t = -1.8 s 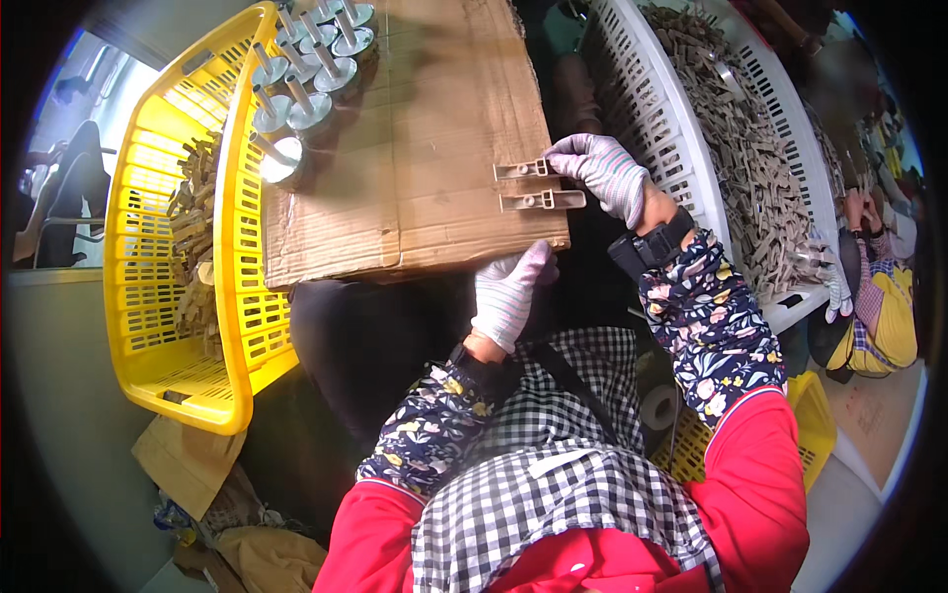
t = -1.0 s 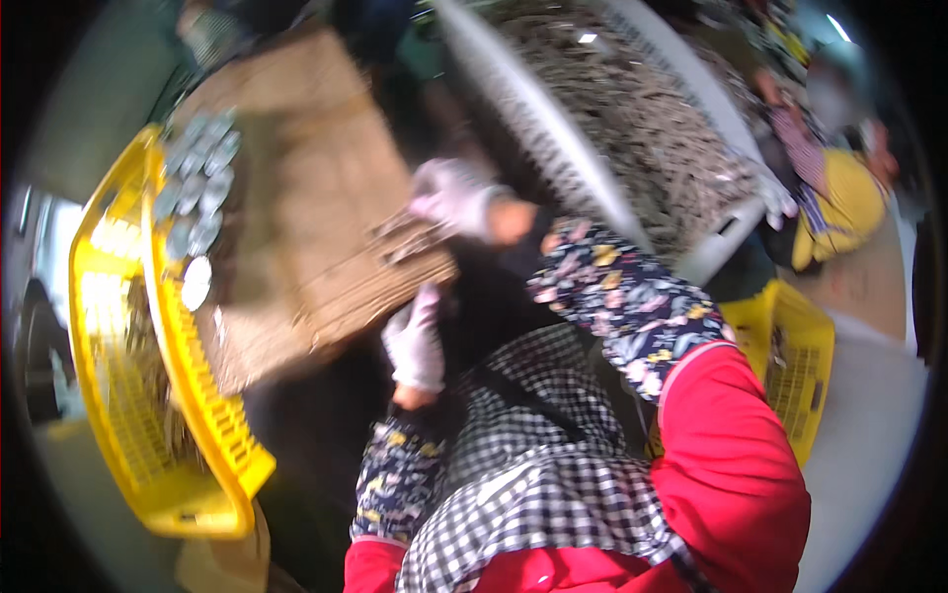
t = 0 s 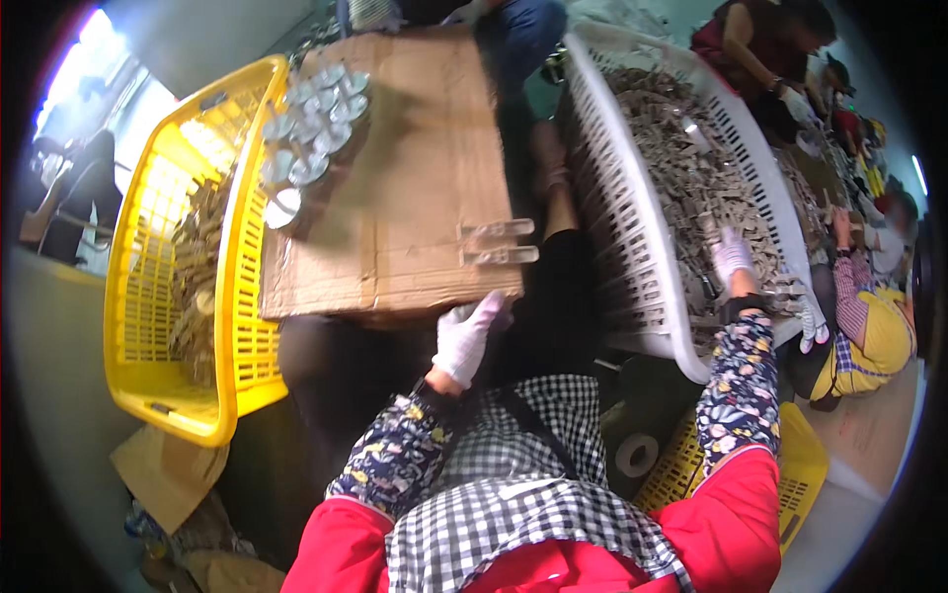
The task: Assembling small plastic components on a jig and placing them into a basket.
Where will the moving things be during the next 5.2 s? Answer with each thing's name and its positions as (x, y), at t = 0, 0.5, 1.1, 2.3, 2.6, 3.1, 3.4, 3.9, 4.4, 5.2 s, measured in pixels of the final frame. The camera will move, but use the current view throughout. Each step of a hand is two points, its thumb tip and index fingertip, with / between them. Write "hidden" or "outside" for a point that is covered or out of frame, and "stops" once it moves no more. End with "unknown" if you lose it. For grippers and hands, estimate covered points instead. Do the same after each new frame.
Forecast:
beige plastic clip: (713, 230) (502, 204) (496, 206) stops
beige plastic clip: hidden hidden hidden hidden hidden (683, 178) (508, 176) (488, 182) stops
left hand: (497, 298)/(505, 302) (502, 306)/(509, 312) (505, 306)/(512, 311) (485, 302)/(492, 310) (491, 303)/(496, 311) (499, 303)/(507, 306) (503, 305)/(511, 313) (502, 307)/(509, 311) (503, 307)/(510, 314) (481, 302)/(489, 314)
right hand: (716, 238)/(721, 234) (518, 197)/(518, 195) (512, 199)/(511, 199) (589, 159)/(597, 152) (658, 244)/(674, 249) (696, 189)/(700, 181) (533, 171)/(531, 170) (506, 176)/(506, 178) (505, 179)/(506, 178) (509, 171)/(523, 163)

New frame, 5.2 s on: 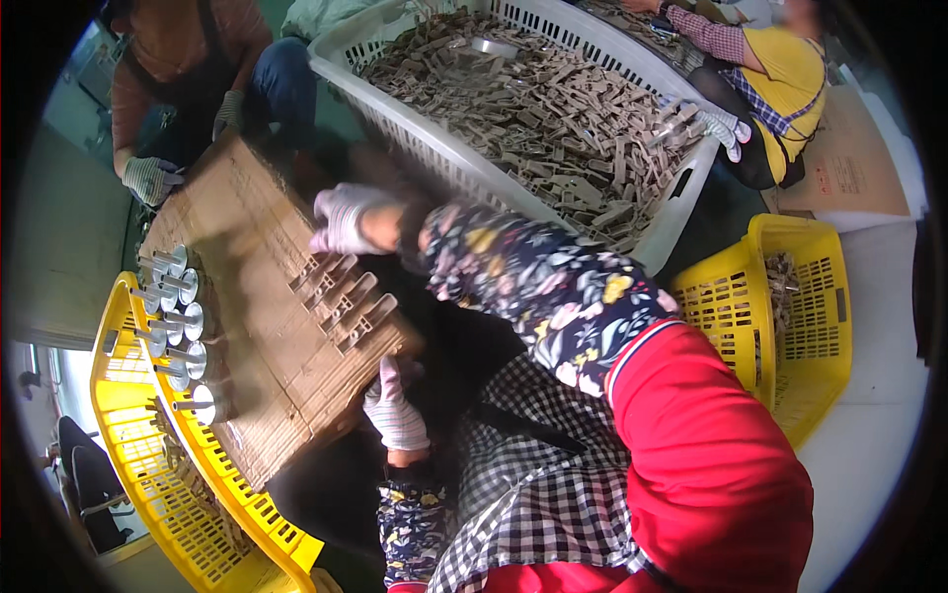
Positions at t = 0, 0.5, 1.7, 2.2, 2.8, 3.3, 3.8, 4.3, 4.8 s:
beige plastic clip: hidden hidden (302, 225) (304, 235) (304, 237) (296, 254) (302, 241) stops
right hand: (321, 233)/(333, 211) (588, 181)/(587, 169) (321, 203)/(318, 204) (318, 216)/(316, 215) (318, 218)/(316, 218) (308, 230)/(314, 221) (534, 105)/(534, 100) (591, 152)/(584, 145) (581, 116)/(571, 109)

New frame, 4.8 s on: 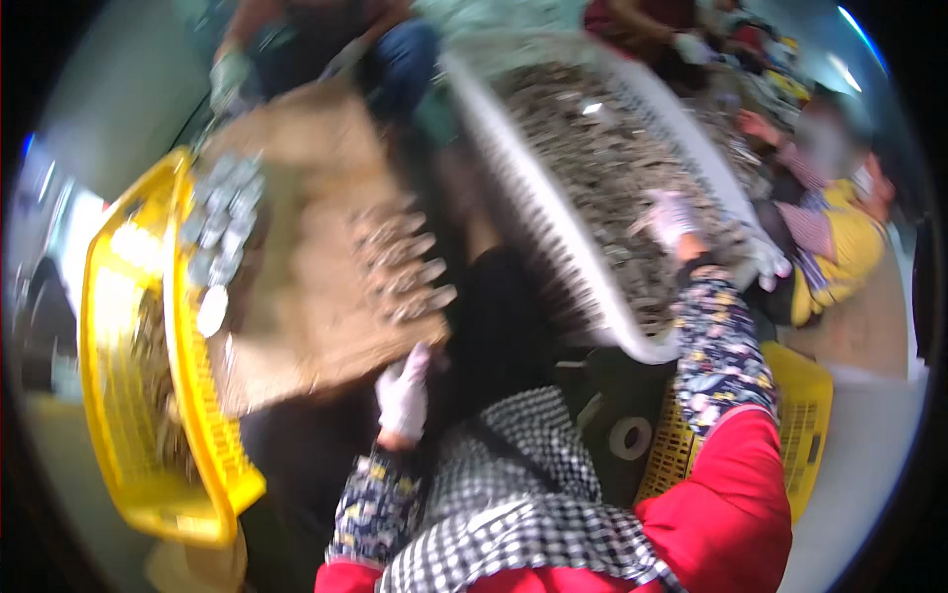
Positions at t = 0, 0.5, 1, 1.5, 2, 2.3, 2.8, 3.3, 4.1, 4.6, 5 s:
beige plastic clip: (643, 224) (402, 176) (383, 188) (381, 189) (384, 190) (382, 194) hidden hidden hidden (365, 191) (365, 191)
round metal jig with stem: (213, 310) (213, 310) (213, 310) (213, 310) (213, 310) (213, 310) (213, 310) (272, 343) (317, 321) (338, 329) (393, 279)
left hand: (424, 348)/(434, 352) (437, 354)/(445, 355) (441, 358)/(448, 358) (442, 359)/(449, 357) (441, 358)/(447, 356) (442, 357)/(449, 355) (454, 342)/(468, 346) (428, 340)/(433, 324) (427, 291)/(435, 272) (449, 325)/(449, 322) (449, 325)/(459, 328)
right hand: (654, 210)/(648, 200) (430, 172)/(425, 169) (402, 177)/(397, 180) (401, 181)/(396, 182) (402, 181)/(399, 181) (399, 184)/(399, 181) (300, 228)/(302, 205) (280, 355)/(266, 345) (385, 380)/(350, 332) (380, 332)/(335, 283) (425, 298)/(392, 247)

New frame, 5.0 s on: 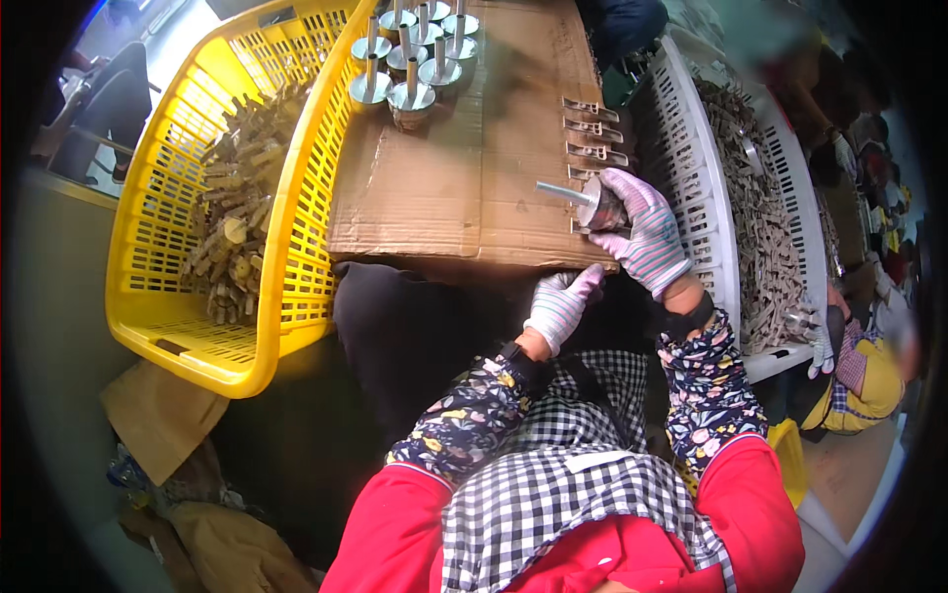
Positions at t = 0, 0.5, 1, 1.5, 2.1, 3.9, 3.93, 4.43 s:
round metal jig with stem: (594, 203) (583, 206) (581, 206) (583, 209) (577, 210) (583, 151) (581, 152) (578, 141)
left hand: (598, 270)/(599, 277) (605, 269)/(610, 281) (606, 241)/(606, 259) (589, 173)/(569, 138) (583, 240)/(567, 177) (578, 123)/(571, 145) (578, 121)/(571, 144) (579, 106)/(568, 135)
right hand: (603, 236)/(609, 176) (597, 238)/(592, 183) (607, 259)/(587, 185) (595, 240)/(584, 187) (600, 201)/(591, 184) (592, 176)/(587, 119) (592, 169)/(589, 119) (596, 169)/(592, 125)

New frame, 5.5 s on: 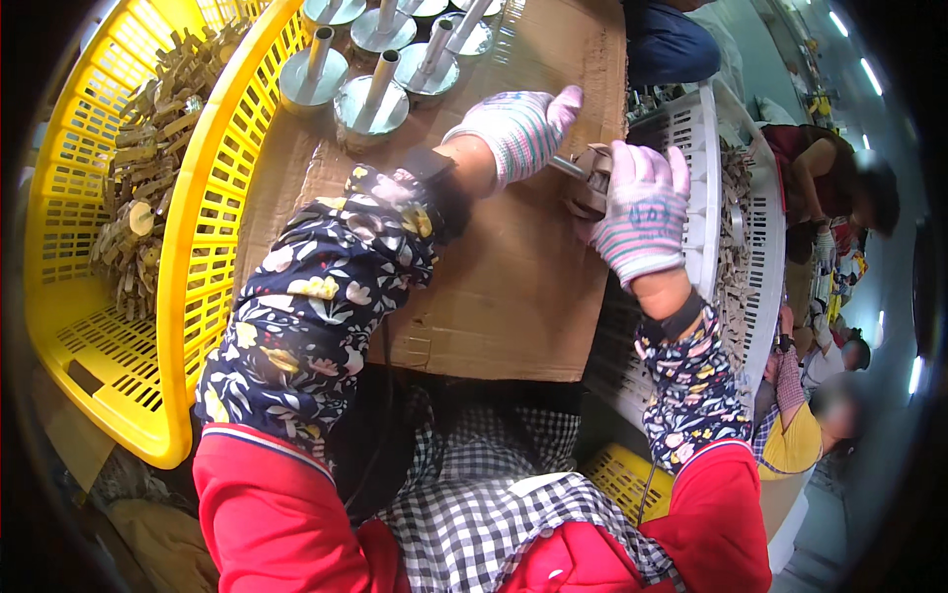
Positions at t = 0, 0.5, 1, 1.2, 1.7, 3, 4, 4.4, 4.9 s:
round metal jig with stem: (588, 178) (595, 151) (543, 116) (590, 107) (576, 84) (553, 267) (572, 147) (609, 112) (589, 99)
left hand: (579, 94)/(546, 128) (599, 156)/(574, 145) (571, 88)/(551, 119) (602, 73)/(564, 95) (591, 55)/(563, 62) (566, 229)/(537, 236) (591, 118)/(564, 129) (602, 75)/(568, 85) (592, 71)/(564, 83)
right hand: (585, 224)/(613, 145) (596, 195)/(601, 153) (591, 149)/(600, 112) (593, 144)/(595, 111) (591, 114)/(593, 95) (550, 306)/(577, 241) (593, 178)/(598, 164) (605, 131)/(607, 114) (593, 140)/(588, 103)

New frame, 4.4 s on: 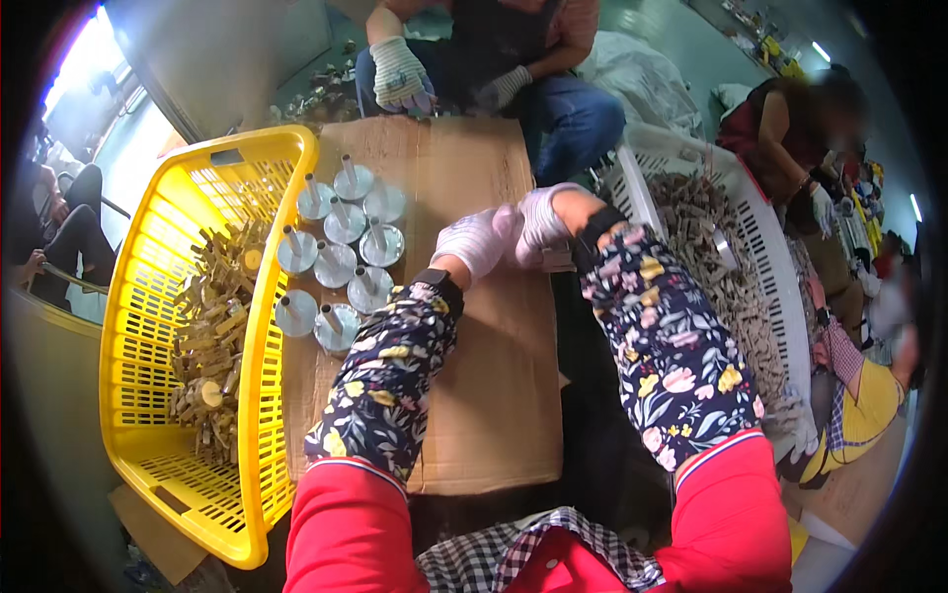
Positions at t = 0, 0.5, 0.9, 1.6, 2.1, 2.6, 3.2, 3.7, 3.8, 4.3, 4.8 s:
round metal jig with stem: (517, 237) (494, 237) (505, 356) (512, 235) (496, 217) (486, 193) (491, 187) (502, 353) (501, 411) (462, 489) (449, 497)
left hand: (495, 210)/(481, 227) (481, 215)/(475, 229) (500, 327)/(486, 335) (500, 210)/(488, 232) (488, 188)/(476, 210) (477, 175)/(471, 195) (474, 160)/(460, 189) (472, 361)/(480, 342) (468, 418)/(468, 400) (451, 514)/(450, 507) (438, 517)/(446, 516)
right hand: (514, 261)/(517, 240) (508, 274)/(499, 237) (516, 387)/(512, 314) (518, 258)/(520, 241) (511, 249)/(511, 229) (504, 225)/(498, 177) (501, 217)/(505, 201) (520, 371)/(512, 350) (544, 389)/(514, 364) (631, 471)/(521, 489) (530, 531)/(518, 525)

